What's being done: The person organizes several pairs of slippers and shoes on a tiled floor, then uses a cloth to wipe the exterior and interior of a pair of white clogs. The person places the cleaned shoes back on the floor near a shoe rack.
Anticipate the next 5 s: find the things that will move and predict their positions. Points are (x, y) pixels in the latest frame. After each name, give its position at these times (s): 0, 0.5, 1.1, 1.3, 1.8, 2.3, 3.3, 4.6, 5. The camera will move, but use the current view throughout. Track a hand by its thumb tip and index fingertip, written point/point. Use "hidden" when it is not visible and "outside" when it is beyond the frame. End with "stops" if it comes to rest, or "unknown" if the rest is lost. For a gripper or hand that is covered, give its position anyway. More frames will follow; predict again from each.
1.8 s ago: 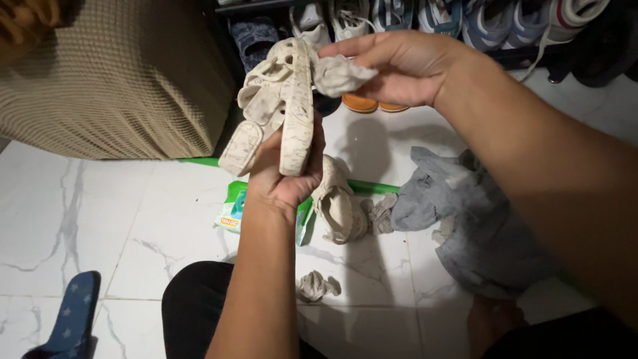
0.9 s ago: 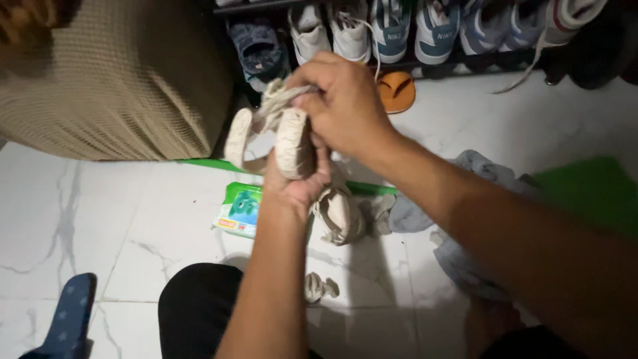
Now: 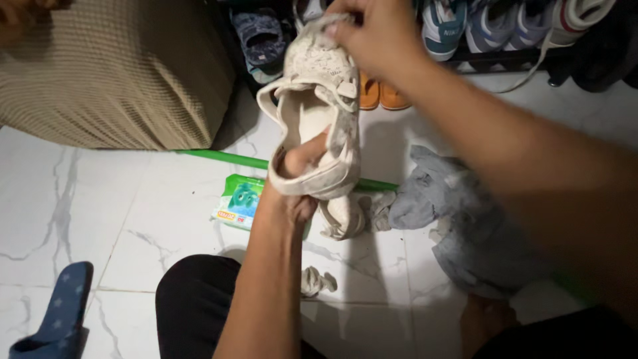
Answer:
white patterned clog: (315, 112) (326, 101) (315, 105) (320, 112) (325, 133) (324, 109) (303, 124) (297, 143) (309, 154)
crumpled wet wipe: (325, 26) (360, 7) (311, 54) (325, 27) (306, 85) (352, 22) (274, 86) (255, 87) (264, 76)
left hand: (334, 134)/(338, 124) (335, 130)/(316, 87) (311, 106)/(286, 80) (302, 112)/(292, 91) (297, 125)/(297, 107) (304, 123)/(291, 95) (314, 130)/(281, 89) (198, 100)/(278, 79) (226, 102)/(285, 88)
right hand: (325, 34)/(327, 28) (360, 9)/outside (320, 50)/(310, 44) (325, 28)/(317, 22) (311, 89)/(304, 81) (357, 23)/(347, 18) (280, 92)/(272, 78) (273, 87)/(256, 76) (272, 90)/(257, 83)

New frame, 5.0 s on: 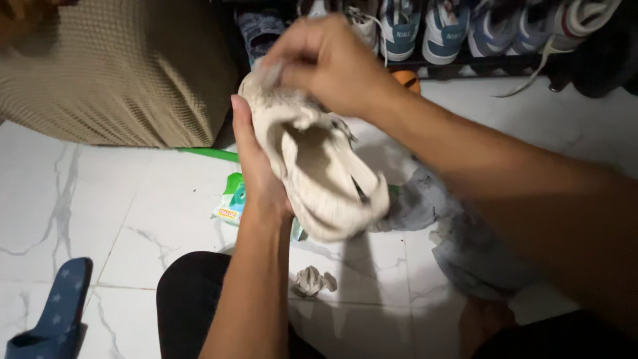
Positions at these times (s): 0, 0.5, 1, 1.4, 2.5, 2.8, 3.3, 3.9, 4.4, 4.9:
white patterned clog: (311, 155) (321, 172) (293, 169) (303, 173) (290, 155) (287, 155) (280, 158) (285, 144) (269, 147) (266, 124)
crumpled wet wipe: (269, 78) (279, 85) (289, 118) (258, 131) (276, 108) (308, 86) (258, 137) (269, 98) (275, 119) (301, 69)
left hand: (232, 102)/(289, 90) (253, 113)/(298, 97) (224, 131)/(270, 114) (268, 113)/(287, 98) (242, 90)/(257, 99) (243, 98)/(253, 104) (225, 93)/(241, 101) (227, 95)/(246, 94) (209, 104)/(250, 91) (231, 107)/(261, 89)
right hand: (277, 92)/(262, 85) (287, 91)/(273, 88) (297, 125)/(291, 118) (270, 132)/(261, 122) (290, 111)/(279, 103) (310, 89)/(305, 78) (271, 142)/(268, 134) (266, 103)/(270, 95) (283, 119)/(276, 107) (302, 63)/(295, 44)

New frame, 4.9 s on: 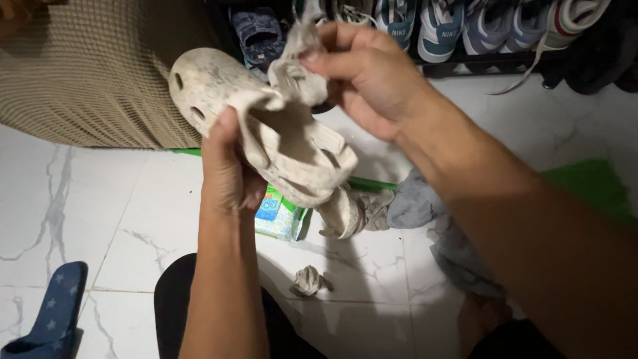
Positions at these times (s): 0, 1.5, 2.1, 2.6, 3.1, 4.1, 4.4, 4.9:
white patterned clog: (264, 125) (260, 153) (260, 139) (274, 133) (283, 149) (268, 150) (267, 147) (279, 152)
crumpled wet wipe: (299, 68) (304, 84) (310, 83) (314, 82) (305, 95) (305, 130) (308, 127) (255, 139)
left hand: (228, 108)/(258, 88) (195, 140)/(259, 119) (216, 93)/(258, 98) (210, 120)/(274, 98) (224, 118)/(263, 123) (245, 129)/(257, 128) (253, 130)/(254, 126) (285, 142)/(249, 123)
right hand: (300, 62)/(293, 43) (311, 67)/(287, 84) (258, 127)/(255, 121) (326, 62)/(318, 56) (313, 100)/(298, 81) (293, 113)/(297, 118) (309, 111)/(305, 115) (268, 137)/(270, 125)

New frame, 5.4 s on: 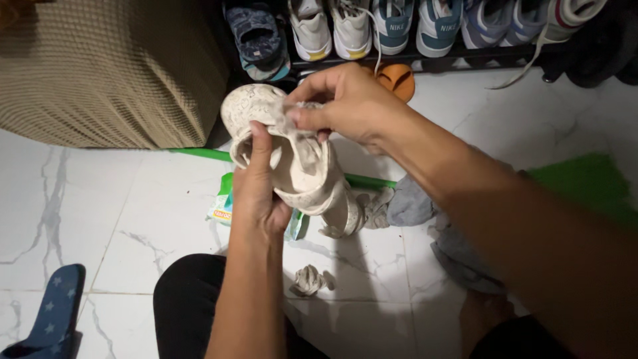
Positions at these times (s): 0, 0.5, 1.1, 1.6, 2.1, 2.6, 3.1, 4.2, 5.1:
white patterned clog: (281, 148) (283, 145) (276, 142) (283, 144) (272, 141) (272, 122) (271, 105) (376, 151) (376, 151)
crumpled wet wipe: (297, 125) (298, 124) (294, 116) (341, 94) (337, 92) (334, 91) (329, 89) hidden (326, 167)
left hand: (256, 126)/(277, 118) (247, 118)/(271, 114) (239, 119)/(259, 121) (236, 124)/(286, 118) (223, 126)/(264, 118) (234, 102)/(263, 97) (246, 80)/(256, 78) (290, 185)/(292, 189) (299, 166)/(315, 174)
right hand: (297, 117)/(292, 107) (302, 123)/(304, 112) (299, 115)/(292, 105) (350, 87)/(338, 76) (315, 128)/(301, 129) (297, 101)/(297, 93) (298, 98)/(319, 91) (402, 137)/(413, 133) (335, 168)/(331, 160)

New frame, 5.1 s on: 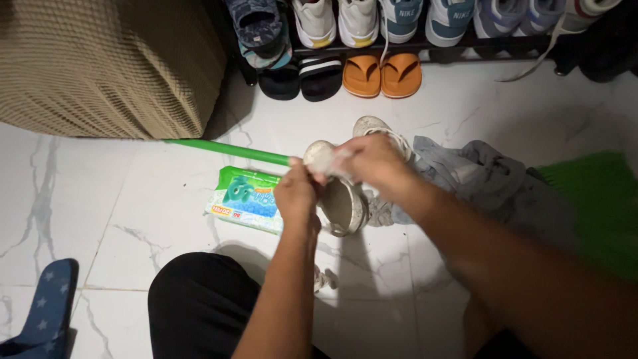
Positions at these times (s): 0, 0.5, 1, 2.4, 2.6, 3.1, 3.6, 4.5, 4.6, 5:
white patterned clog: (335, 191) (344, 191) (339, 199) (342, 170) (332, 163) (361, 156) (321, 141) (280, 149) (291, 149) (287, 155)
crumpled wet wipe: (329, 162) (347, 170) (339, 161) (313, 64) (355, 92) (340, 48) (371, 69) (300, 36) (310, 32) (302, 11)
left hand: (300, 160)/(316, 169) (323, 154)/(323, 165) (297, 152)/(329, 150) (262, 121)/(310, 95) (261, 108)/(313, 87) (286, 75)/(333, 62) (238, 84)/(306, 57) (246, 75)/(317, 53) (247, 74)/(316, 51) (260, 76)/(329, 64)
right hand: (338, 163)/(334, 154) (357, 171)/(356, 163) (342, 152)/(339, 152) (327, 78)/(326, 77) (354, 89)/(348, 87) (344, 55)/(334, 43) (378, 56)/(365, 54) (303, 27)/(293, 14) (308, 27)/(301, 17) (321, 30)/(313, 25)

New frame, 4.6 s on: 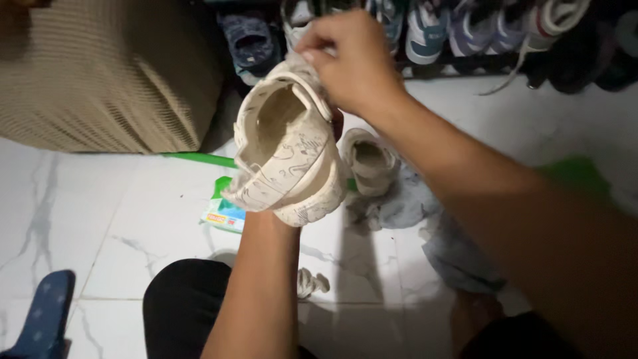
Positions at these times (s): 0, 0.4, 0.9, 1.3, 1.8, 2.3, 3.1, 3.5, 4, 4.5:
white patterned clog: (287, 145) (284, 149) (339, 150) (320, 159) (320, 152) (262, 114) (244, 105) (237, 102) (260, 101) (223, 81)
crumpled wet wipe: (301, 58) (295, 42) (341, 67) (271, 96) (305, 77) (274, 121) (319, 99) (296, 115) (307, 91) (298, 168)
left hand: (251, 90)/(306, 72) (262, 92)/(317, 82) (279, 52)/(331, 63) (247, 67)/(293, 72) (245, 81)/(272, 86) (188, 93)/(227, 93) (156, 125)/(201, 90) (193, 128)/(224, 80) (233, 102)/(267, 75) (177, 90)/(218, 60)
right hand: (299, 54)/(294, 46) (311, 57)/(304, 54) (339, 67)/(335, 63) (283, 104)/(278, 93) (302, 72)/(300, 64) (285, 146)/(267, 143) (303, 109)/(305, 102) (279, 112)/(281, 105) (301, 83)/(295, 78) (307, 134)/(300, 128)

